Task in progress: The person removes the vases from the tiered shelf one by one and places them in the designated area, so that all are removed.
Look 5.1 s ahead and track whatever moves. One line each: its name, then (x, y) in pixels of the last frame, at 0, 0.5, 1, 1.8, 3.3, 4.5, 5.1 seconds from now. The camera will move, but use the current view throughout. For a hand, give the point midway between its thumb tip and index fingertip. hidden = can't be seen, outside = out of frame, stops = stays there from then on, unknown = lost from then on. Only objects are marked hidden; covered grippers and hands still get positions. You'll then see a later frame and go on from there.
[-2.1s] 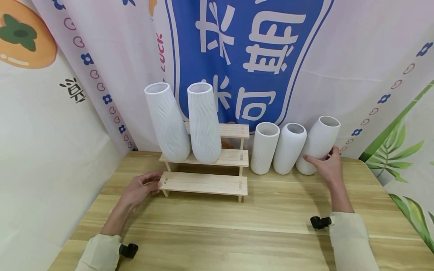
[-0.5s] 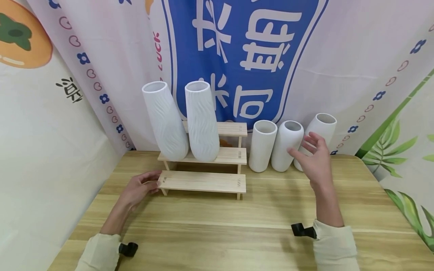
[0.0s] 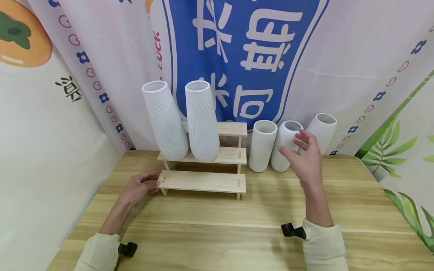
white wavy-textured vase: (202, 123) (202, 123) (202, 123) (202, 122) (220, 127) (275, 137) (280, 151)
right hand: (284, 138) (261, 138) (238, 137) (204, 142) (214, 147) (262, 155) (274, 169)

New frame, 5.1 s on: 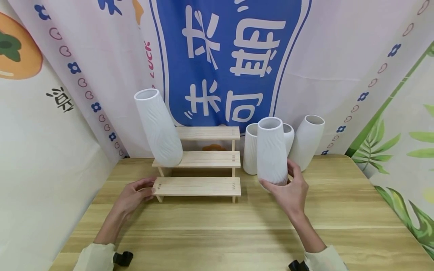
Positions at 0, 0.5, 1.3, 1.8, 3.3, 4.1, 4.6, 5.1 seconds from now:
white wavy-textured vase: (272, 153) (274, 156) (274, 161) stops
right hand: (267, 170) (267, 173) (266, 175) (266, 172) (242, 163) (206, 156) (186, 156) (174, 148)

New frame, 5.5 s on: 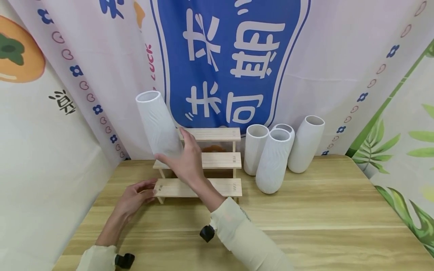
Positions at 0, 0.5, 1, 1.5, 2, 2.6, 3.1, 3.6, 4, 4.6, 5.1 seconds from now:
white wavy-textured vase: (160, 131) (159, 130) (159, 131) (167, 136) (177, 140) (195, 151) (206, 161) (217, 162) (228, 164) (244, 165) (259, 165)
right hand: (163, 140) (157, 131) (156, 132) (162, 138) (172, 143) (187, 156) (196, 164) (208, 167) (219, 168) (235, 170) (250, 172)

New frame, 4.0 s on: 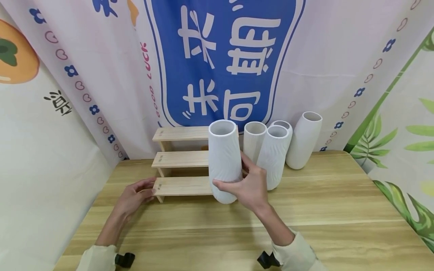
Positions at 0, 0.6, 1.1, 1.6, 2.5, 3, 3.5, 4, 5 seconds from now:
white wavy-textured vase: (225, 162) (242, 163) (256, 163) (277, 162) (313, 164) (322, 166) (315, 156) (311, 146) (302, 150)
right hand: (217, 166) (233, 168) (248, 169) (268, 168) (303, 170) (312, 171) (306, 160) (301, 150) (294, 152)

